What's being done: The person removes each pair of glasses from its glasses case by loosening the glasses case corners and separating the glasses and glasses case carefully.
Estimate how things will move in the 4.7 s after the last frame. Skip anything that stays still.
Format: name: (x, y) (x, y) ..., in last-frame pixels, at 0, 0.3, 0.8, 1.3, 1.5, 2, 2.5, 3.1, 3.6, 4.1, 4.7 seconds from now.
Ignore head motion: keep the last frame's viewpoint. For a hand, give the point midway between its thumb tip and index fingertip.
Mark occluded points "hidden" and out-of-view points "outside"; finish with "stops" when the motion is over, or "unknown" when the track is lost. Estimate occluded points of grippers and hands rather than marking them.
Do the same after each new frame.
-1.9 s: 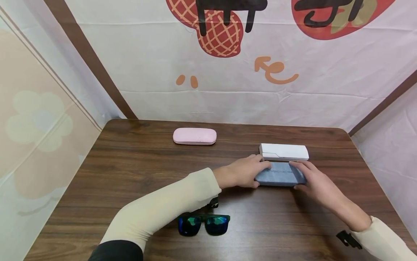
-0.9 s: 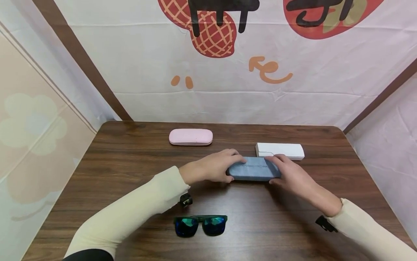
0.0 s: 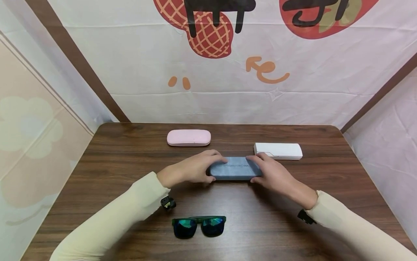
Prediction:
blue-gray glasses case: (235, 168) (231, 169) (228, 168) stops
left hand: (213, 170) (210, 168) (206, 167) stops
right hand: (240, 168) (235, 168) (232, 169) (231, 169) (230, 169) (229, 169) (229, 169) (229, 168) (229, 167) stops

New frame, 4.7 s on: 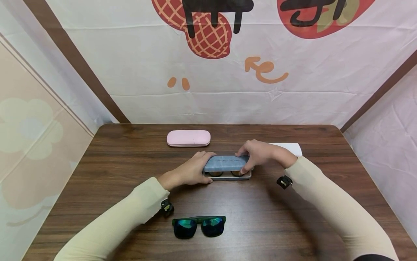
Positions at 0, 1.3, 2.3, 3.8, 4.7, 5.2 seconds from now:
right hand: (230, 164) (230, 157) (229, 156) (225, 149) unknown

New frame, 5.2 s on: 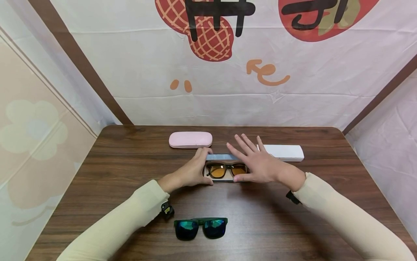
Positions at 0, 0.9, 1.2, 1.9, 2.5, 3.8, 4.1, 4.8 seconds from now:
right hand: (222, 161) (217, 178) (217, 183) (215, 189) (216, 179) (219, 170) stops

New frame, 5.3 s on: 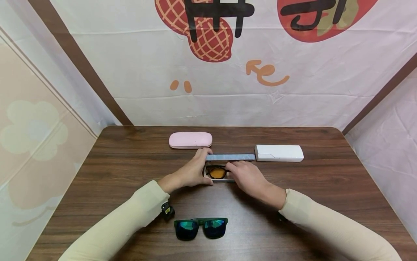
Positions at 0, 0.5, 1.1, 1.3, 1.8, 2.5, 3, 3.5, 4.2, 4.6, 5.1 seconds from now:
amber-lens sunglasses: (227, 172) (227, 172) (228, 172) (229, 172) (232, 175) (239, 187) (245, 195) (251, 203) (256, 213) (257, 215) (259, 219)
right hand: (220, 173) (219, 173) (219, 174) (220, 174) (223, 175) (232, 185) (238, 194) (244, 201) (250, 211) (251, 213) (253, 216)

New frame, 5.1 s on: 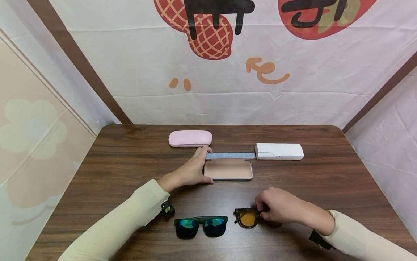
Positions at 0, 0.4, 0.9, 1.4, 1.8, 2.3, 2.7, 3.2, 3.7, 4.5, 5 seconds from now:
right hand: (253, 214) (252, 216) (252, 218) (253, 218) (253, 219) (252, 219) (253, 220) (252, 219) (249, 219) (240, 205) (234, 205)

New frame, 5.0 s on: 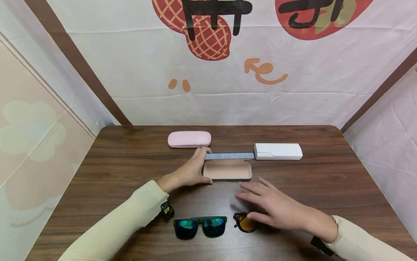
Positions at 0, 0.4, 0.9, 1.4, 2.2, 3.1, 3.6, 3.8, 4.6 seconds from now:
right hand: (233, 205) (231, 202) (231, 195) (231, 186) (232, 168) (232, 156) stops

